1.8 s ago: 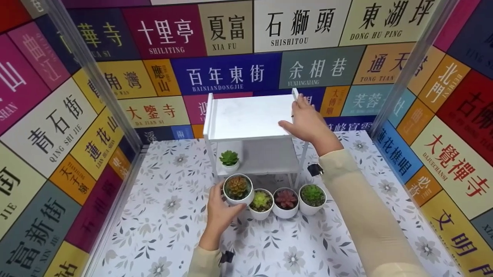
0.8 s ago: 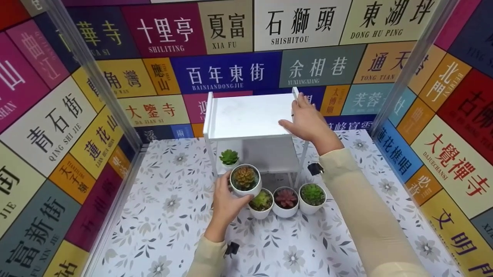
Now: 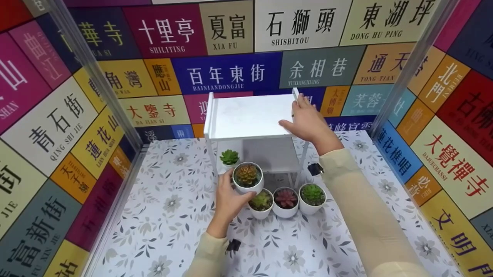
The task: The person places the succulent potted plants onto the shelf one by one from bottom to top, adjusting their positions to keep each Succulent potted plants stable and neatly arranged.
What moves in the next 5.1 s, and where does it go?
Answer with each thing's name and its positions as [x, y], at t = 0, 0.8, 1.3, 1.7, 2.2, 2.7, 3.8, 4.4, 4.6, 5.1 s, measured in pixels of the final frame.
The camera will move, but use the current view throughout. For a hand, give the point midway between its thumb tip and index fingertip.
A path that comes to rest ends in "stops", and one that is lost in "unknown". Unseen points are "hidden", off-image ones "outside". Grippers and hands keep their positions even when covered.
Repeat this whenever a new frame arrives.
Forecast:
orange-brown succulent in white pot: [247, 178] [249, 174] [249, 173] [250, 172] [252, 170] [250, 170] [250, 168] stops

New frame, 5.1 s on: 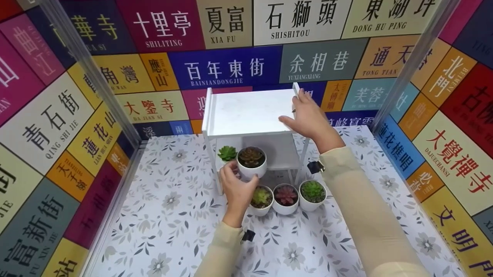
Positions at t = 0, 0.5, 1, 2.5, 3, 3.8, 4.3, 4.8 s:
left hand: [251, 166] [252, 165] [252, 167] [251, 171] [249, 174] [248, 179] [249, 182] [252, 187]

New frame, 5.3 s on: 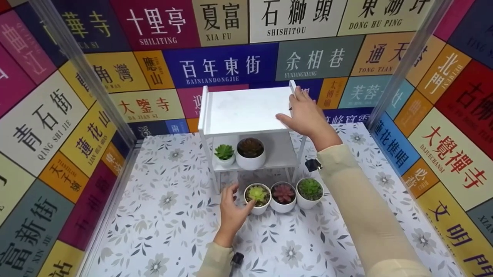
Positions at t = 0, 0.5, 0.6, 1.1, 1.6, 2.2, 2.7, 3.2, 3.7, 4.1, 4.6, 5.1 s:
left hand: [252, 188] [256, 188] [256, 188] [260, 188] [262, 190] [261, 192] stops

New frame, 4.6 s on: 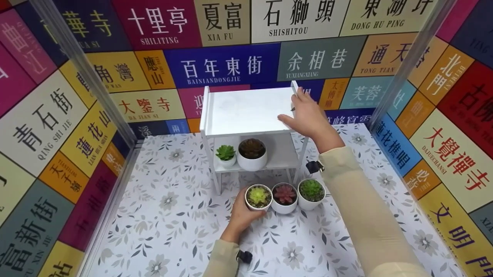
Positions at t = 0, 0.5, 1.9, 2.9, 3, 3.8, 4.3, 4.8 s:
yellow-green succulent in white pot: [258, 199] [258, 198] [258, 199] [260, 194] [261, 194] [267, 190] [270, 187] [273, 182]
left hand: [264, 195] [264, 195] [264, 196] [266, 191] [267, 191] [273, 187] [275, 183] [277, 180]

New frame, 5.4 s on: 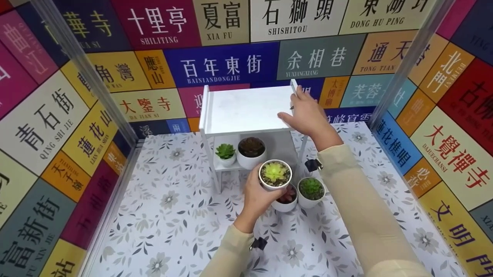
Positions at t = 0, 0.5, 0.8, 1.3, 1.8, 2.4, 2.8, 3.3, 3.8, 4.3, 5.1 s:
yellow-green succulent in white pot: [275, 175] [277, 172] [277, 170] [279, 166] [280, 165] [285, 164] [285, 161] [285, 160] stops
left hand: [279, 172] [282, 168] [282, 167] [283, 163] [284, 161] [289, 160] [290, 158] [289, 157] stops

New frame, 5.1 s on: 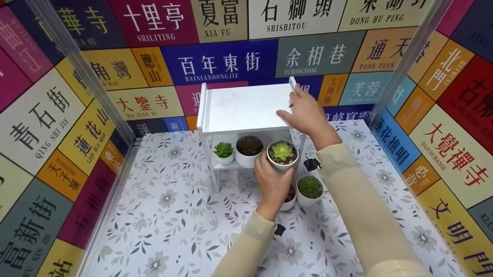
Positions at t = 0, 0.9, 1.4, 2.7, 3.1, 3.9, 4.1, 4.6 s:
left hand: [285, 154] [283, 154] [282, 155] [280, 156] [278, 156] [283, 161] [284, 163] [282, 171]

